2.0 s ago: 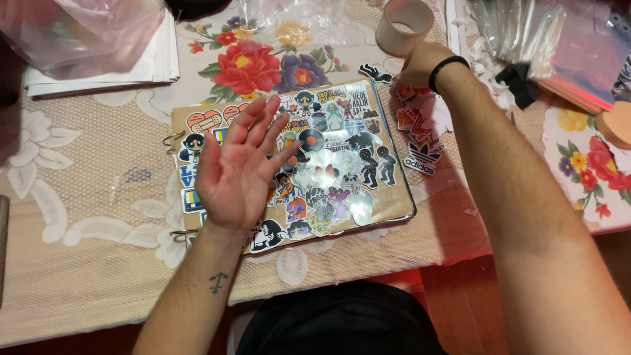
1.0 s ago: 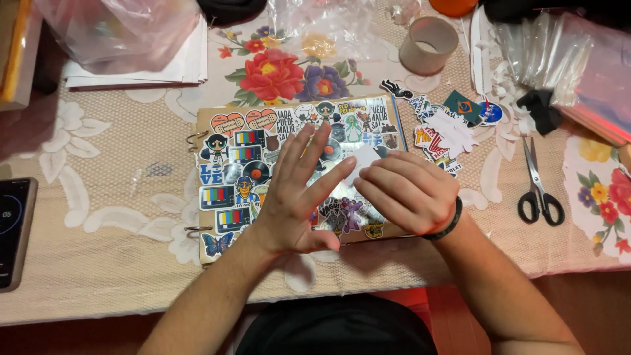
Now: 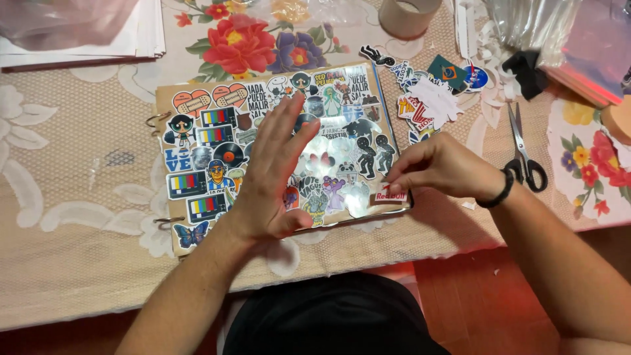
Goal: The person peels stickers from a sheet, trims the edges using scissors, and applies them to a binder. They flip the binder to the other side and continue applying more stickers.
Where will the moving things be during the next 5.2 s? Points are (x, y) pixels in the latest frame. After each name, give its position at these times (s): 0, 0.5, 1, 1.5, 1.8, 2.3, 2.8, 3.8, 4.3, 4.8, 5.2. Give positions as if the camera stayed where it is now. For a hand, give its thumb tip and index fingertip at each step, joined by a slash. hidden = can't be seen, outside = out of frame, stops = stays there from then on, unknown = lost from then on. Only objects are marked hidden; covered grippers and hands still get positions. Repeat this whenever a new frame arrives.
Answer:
white Lacoste sticker: hidden hidden hidden hidden hidden hidden hidden hidden (404, 60) (384, 167) (377, 236)
left hand: (307, 223)/(317, 125) (303, 218)/(314, 120) (241, 196)/(280, 96) (194, 161)/(262, 85) (197, 172)/(245, 84) (140, 315)/(54, 202) (80, 305)/(183, 182) (264, 308)/(236, 216) (197, 236)/(174, 215) (312, 233)/(319, 220) (363, 244)/(357, 251)
right hand: (393, 192)/(386, 184) (382, 188)/(381, 182) (383, 185)/(384, 176) (326, 181)/(309, 173) (332, 221)/(328, 210) (391, 227)/(387, 205) (341, 287)/(339, 269) (410, 80)/(439, 45) (407, 65)/(418, 46) (397, 169)/(438, 169) (421, 289)/(429, 283)

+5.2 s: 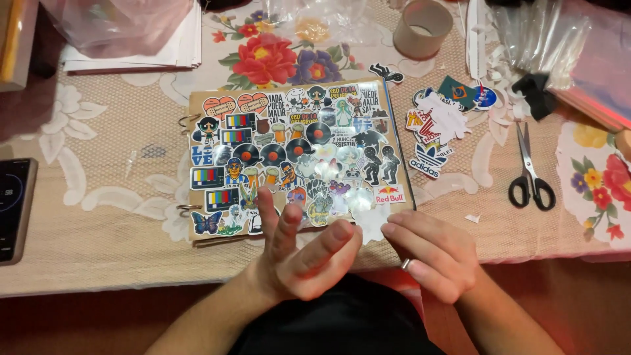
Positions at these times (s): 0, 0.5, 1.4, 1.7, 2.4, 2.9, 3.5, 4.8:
white Lacoste sticker: (373, 222) (366, 229) (357, 227) (367, 225) (366, 248) (363, 251) (346, 284) (274, 200)
blue and white crest sticker: hidden hidden hidden (371, 198) (463, 119) stops
left hand: (360, 230)/(354, 236) (359, 236)/(371, 251) (359, 235)/(375, 249) (353, 236)/(363, 250) (346, 267)/(359, 282) (342, 270)/(358, 284) (326, 306)/(338, 295) (293, 228)/(272, 205)
right hand: (411, 273)/(416, 264) (388, 239)/(433, 239) (362, 234)/(375, 184) (387, 187)/(409, 151) (379, 299)/(378, 255) (377, 267)/(371, 258) (369, 299)/(357, 291) (282, 195)/(290, 193)

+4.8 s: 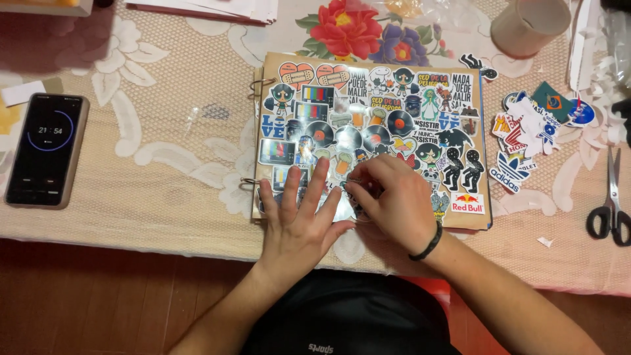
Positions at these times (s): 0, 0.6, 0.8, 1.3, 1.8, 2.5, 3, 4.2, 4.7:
ring binder with brown pages: (371, 143) (371, 143) (371, 143) (371, 143) (371, 143) (371, 143) (371, 143) (368, 144) (294, 148)
white Lacoste sticker: (344, 189) hidden hidden hidden (437, 192) (437, 192) (437, 192) hidden hidden
left hand: (355, 220)/(337, 193) (224, 227)/(314, 153) (272, 239)/(356, 159) (366, 267)/(418, 190) (381, 247)/(428, 189) (401, 256)/(448, 208) (432, 273)/(461, 226) (261, 160)/(250, 169) (62, 180)/(76, 190)
right hand: (350, 184)/(358, 184) (391, 229)/(394, 221) (403, 235)/(410, 221) (439, 254)/(435, 244) (448, 259)/(452, 241) (456, 257)/(453, 249) (451, 260)/(451, 256) (442, 231)/(490, 176) (284, 95)/(283, 34)

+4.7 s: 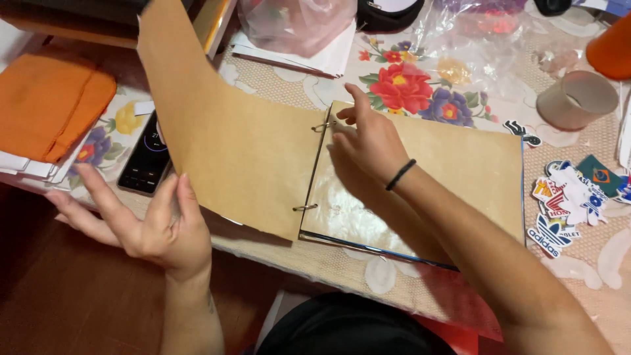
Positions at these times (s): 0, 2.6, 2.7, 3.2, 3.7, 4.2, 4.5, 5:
ring binder with brown pages: (340, 177) (489, 202) (460, 198) (411, 200) (420, 209) stops
black figure sticker: (523, 134) (523, 134) (523, 134) (523, 134) (523, 134) (513, 128) (510, 113) (413, 198)
left hand: (177, 170)/(181, 179) outside/(477, 346) outside/(522, 348) (443, 349)/(474, 339) (340, 124)/(337, 111) (357, 132)/(336, 130) (358, 137)/(341, 137) (406, 183)/(406, 185)
right hand: (340, 133)/(347, 87) (510, 27)/outside (437, 69)/(430, 47) (337, 123)/(346, 91) (542, 152)/(581, 137) (514, 136)/(564, 124) (515, 124)/(551, 104) (428, 219)/(418, 207)

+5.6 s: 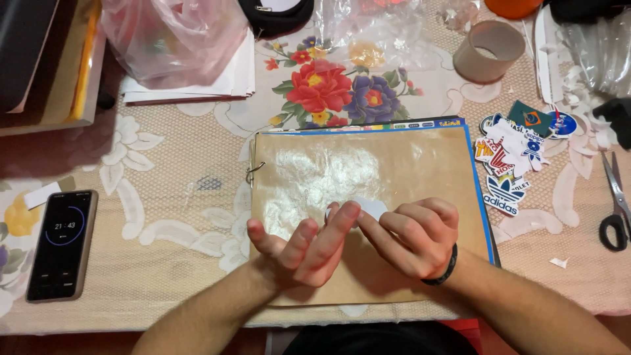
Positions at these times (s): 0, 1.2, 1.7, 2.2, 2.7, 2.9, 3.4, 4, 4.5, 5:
black figure sticker: (363, 208) (369, 202) (281, 163) (285, 161) (281, 161) (283, 162) stops
left hand: (332, 208)/(341, 211) (351, 221)/(337, 195) (275, 211)/(263, 133) (281, 218)/(263, 144) (281, 215)/(263, 145) (282, 215)/(263, 145) (110, 219)/(178, 102) outside outside/(500, 317) (376, 274)/(405, 236)
right hand: (364, 212)/(370, 221) (386, 202)/(377, 196) (292, 148)/(288, 126) (292, 155)/(284, 124) (287, 156)/(281, 129) (284, 155)/(285, 125) (272, 120)/(270, 111) (392, 258)/(385, 246) (485, 254)/(469, 234) (496, 160)/(517, 119)

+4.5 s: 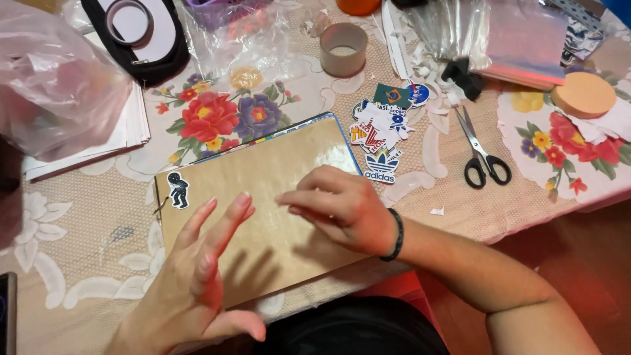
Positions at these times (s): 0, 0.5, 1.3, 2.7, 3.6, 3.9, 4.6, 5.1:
small blue Adidas sticker: hidden (363, 112) (269, 258) (235, 285) (202, 178) (201, 178) (198, 178) (168, 187)
left hand: (267, 341)/(217, 251) (239, 255)/(180, 214) (260, 277)/(257, 246) (213, 312)/(229, 289) (199, 230)/(167, 181) (198, 230)/(167, 181) (44, 234)/(70, 159) (17, 222)/(78, 156)
right hand: (293, 211)/(277, 200) (362, 131)/(367, 93) (323, 306)/(304, 293) (259, 296)/(252, 288) (205, 172)/(202, 159) (205, 171)/(202, 158) (200, 174)/(201, 157) (162, 169)/(155, 170)

